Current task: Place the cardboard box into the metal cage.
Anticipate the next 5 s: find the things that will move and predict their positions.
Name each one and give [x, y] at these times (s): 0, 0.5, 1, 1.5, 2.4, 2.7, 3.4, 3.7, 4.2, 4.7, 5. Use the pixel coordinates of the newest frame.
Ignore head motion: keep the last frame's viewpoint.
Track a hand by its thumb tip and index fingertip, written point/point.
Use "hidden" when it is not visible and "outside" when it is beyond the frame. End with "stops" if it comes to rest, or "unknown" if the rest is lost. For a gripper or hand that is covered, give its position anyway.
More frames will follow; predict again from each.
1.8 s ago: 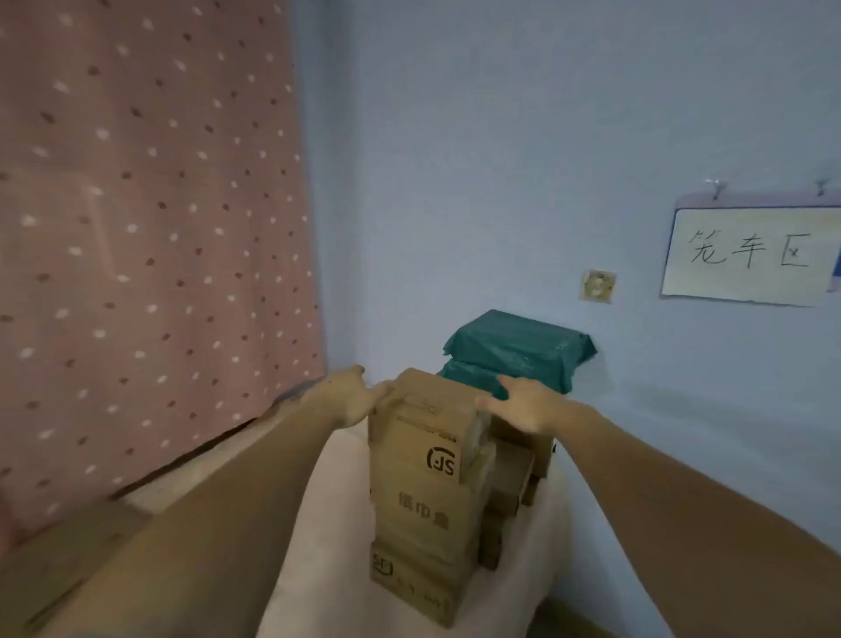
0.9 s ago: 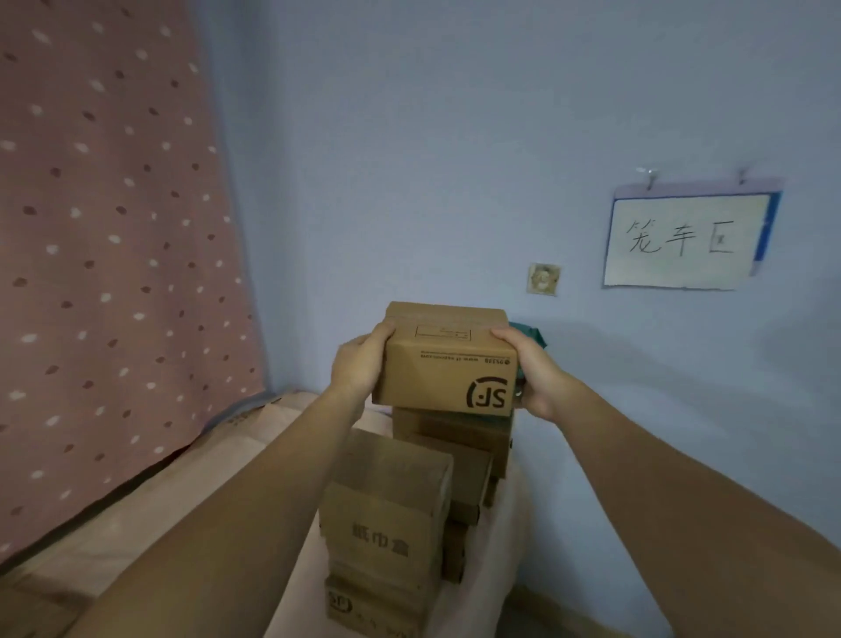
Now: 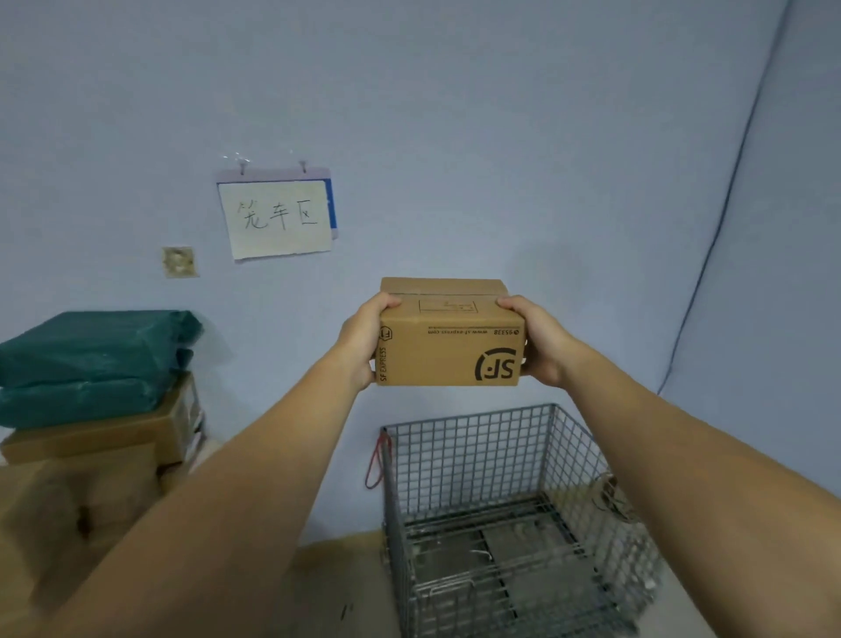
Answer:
SF logo cardboard box: [449, 334] [599, 337] [646, 343] [593, 356] [539, 465] [537, 491] [537, 502] stops
left hand: [399, 298]/[406, 311] [564, 303]/[566, 314] [623, 313]/[617, 322] [575, 332]/[575, 340] [541, 448]/[522, 461] [534, 477]/[524, 488] [534, 508]/[525, 510] [533, 474]/[531, 468] [528, 356]/[515, 348] [538, 276]/[513, 260] [485, 306]/[450, 287]
right hand: [498, 299]/[487, 313] [655, 315]/[640, 327] [695, 322]/[683, 331] [626, 337]/[618, 346] [556, 458]/[559, 471] [552, 488]/[555, 495] [552, 506]/[551, 515] [547, 480]/[546, 485] [553, 346]/[549, 341] [580, 268]/[568, 252] [520, 286]/[501, 263]

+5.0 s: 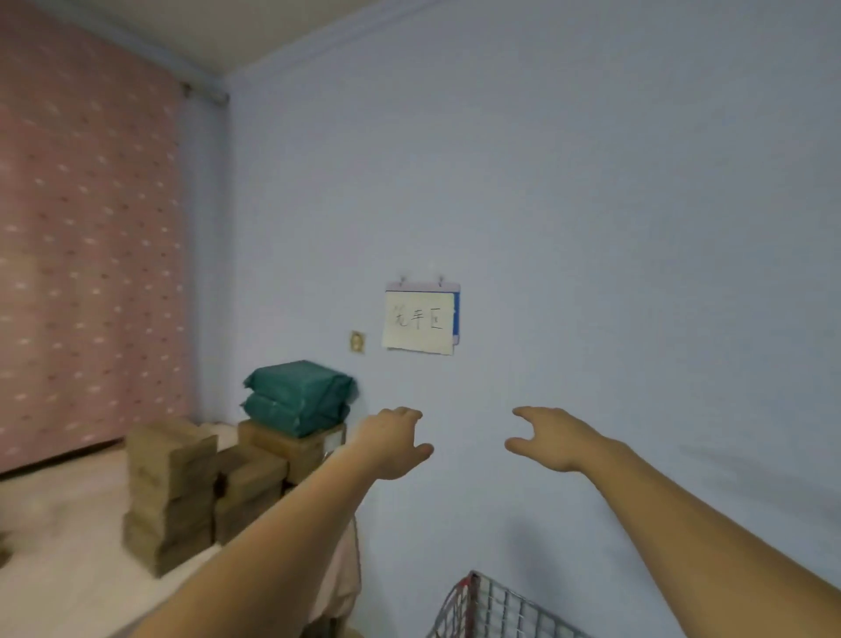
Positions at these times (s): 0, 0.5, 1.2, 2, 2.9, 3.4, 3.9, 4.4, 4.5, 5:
cardboard box with Chinese print: [172, 459] [172, 459] [172, 459] [168, 446] [239, 375] [303, 469] outside outside outside outside
left hand: [430, 443]/[417, 408] [161, 445]/[156, 431] [113, 436]/[97, 423] [172, 427]/[144, 457] [244, 372]/[244, 380] [314, 455]/[335, 463] outside outside outside [697, 635]/outside
right hand: [507, 440]/[517, 405] [232, 432]/[255, 410] [169, 422]/[193, 405] [190, 435]/[207, 441] [258, 371]/[271, 379] [315, 464]/[345, 489] outside outside outside outside

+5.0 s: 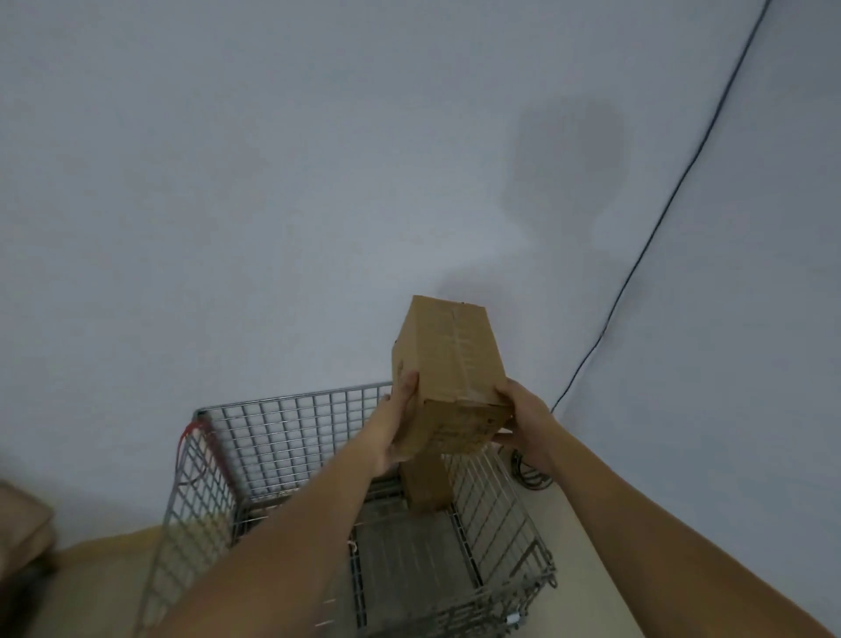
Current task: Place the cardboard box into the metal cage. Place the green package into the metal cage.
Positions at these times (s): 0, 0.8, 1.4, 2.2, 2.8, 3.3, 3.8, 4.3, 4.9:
cardboard box with Chinese print: [451, 375] [407, 433] [390, 489] [385, 489] [391, 493] stops
left hand: [419, 368]/[420, 393] [406, 424]/[386, 431] [380, 488]/[371, 486] [382, 497]/[369, 492] [366, 346]/[348, 326] [159, 295]/[100, 251] unknown
right hand: [496, 385]/[482, 390] [412, 432]/[421, 443] [402, 491]/[403, 490] [409, 504]/[408, 485] [390, 337]/[393, 319] [213, 275]/[211, 229] unknown

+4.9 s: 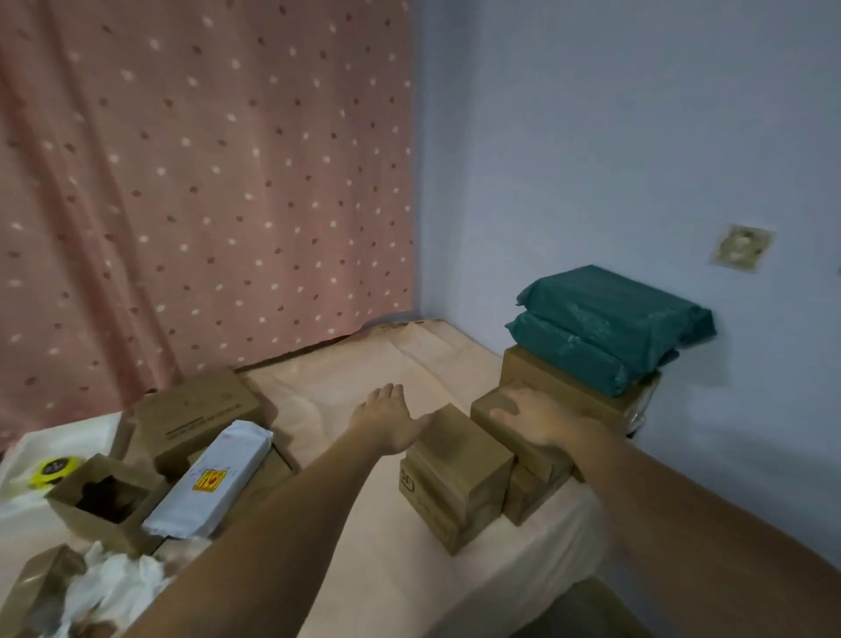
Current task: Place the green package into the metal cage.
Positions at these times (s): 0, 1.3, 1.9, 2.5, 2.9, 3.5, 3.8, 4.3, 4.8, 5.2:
plain cardboard box: [459, 458] [551, 324] outside hidden hidden hidden hidden hidden outside outside
left hand: [434, 409]/[395, 381] [531, 305]/[517, 308] outside unknown
right hand: [492, 406]/[503, 385] [564, 319]/[570, 319] outside unknown

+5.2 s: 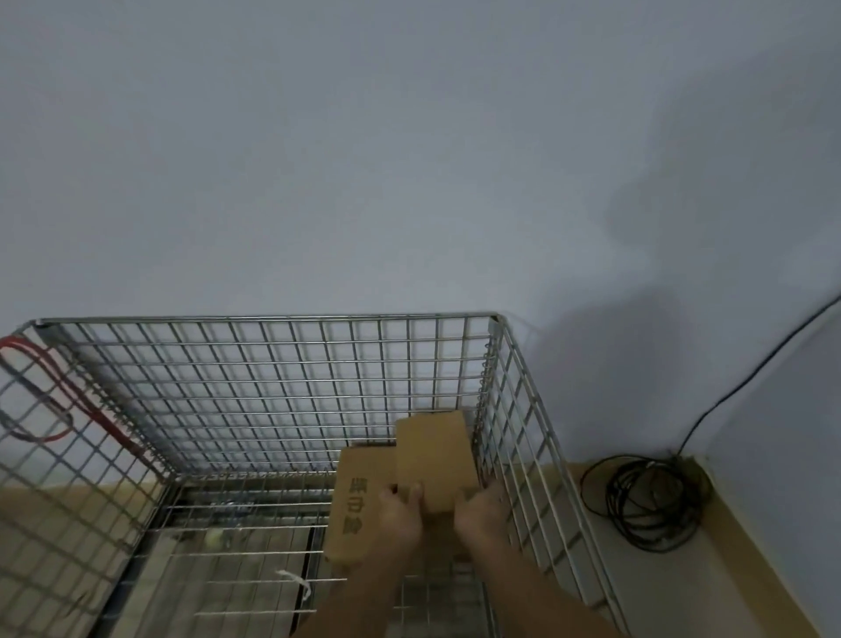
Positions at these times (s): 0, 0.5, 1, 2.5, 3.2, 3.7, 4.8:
plain cardboard box: [435, 462] [452, 472] [450, 476] hidden hidden hidden hidden
left hand: [416, 482]/[402, 489] [447, 527]/[423, 493] [436, 537]/[423, 506] unknown
right hand: [461, 489]/[486, 482] [453, 528]/[471, 508] [450, 517]/[464, 503] unknown

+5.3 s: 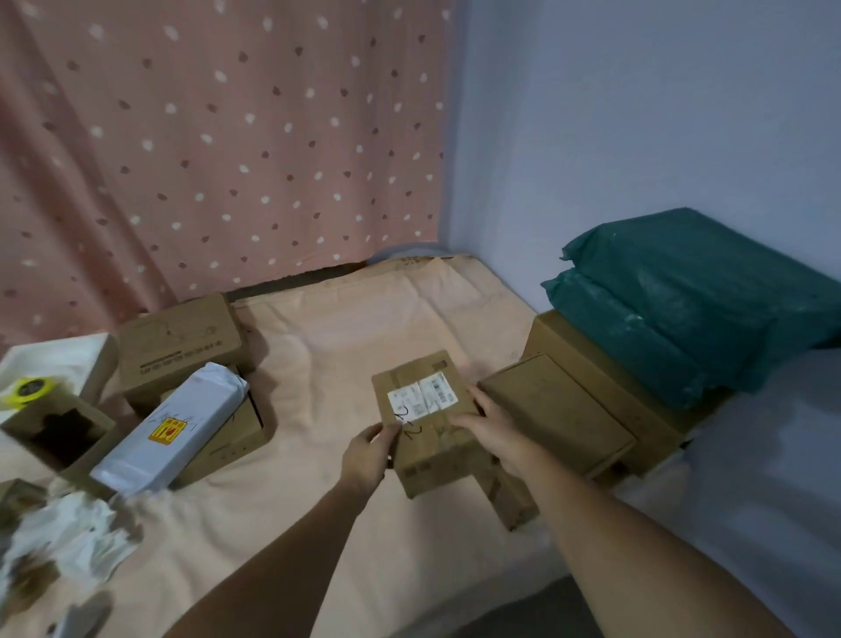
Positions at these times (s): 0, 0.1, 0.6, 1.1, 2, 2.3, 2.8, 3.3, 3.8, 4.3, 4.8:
cardboard box with white label: [430, 421] [432, 383] [559, 297] outside hidden hidden hidden hidden hidden outside outside
left hand: [398, 420]/[399, 430] [397, 375]/[393, 378] [516, 283]/[517, 277] outside unknown
right hand: [447, 414]/[454, 385] [457, 383]/[462, 351] [593, 311]/[596, 295] outside unknown

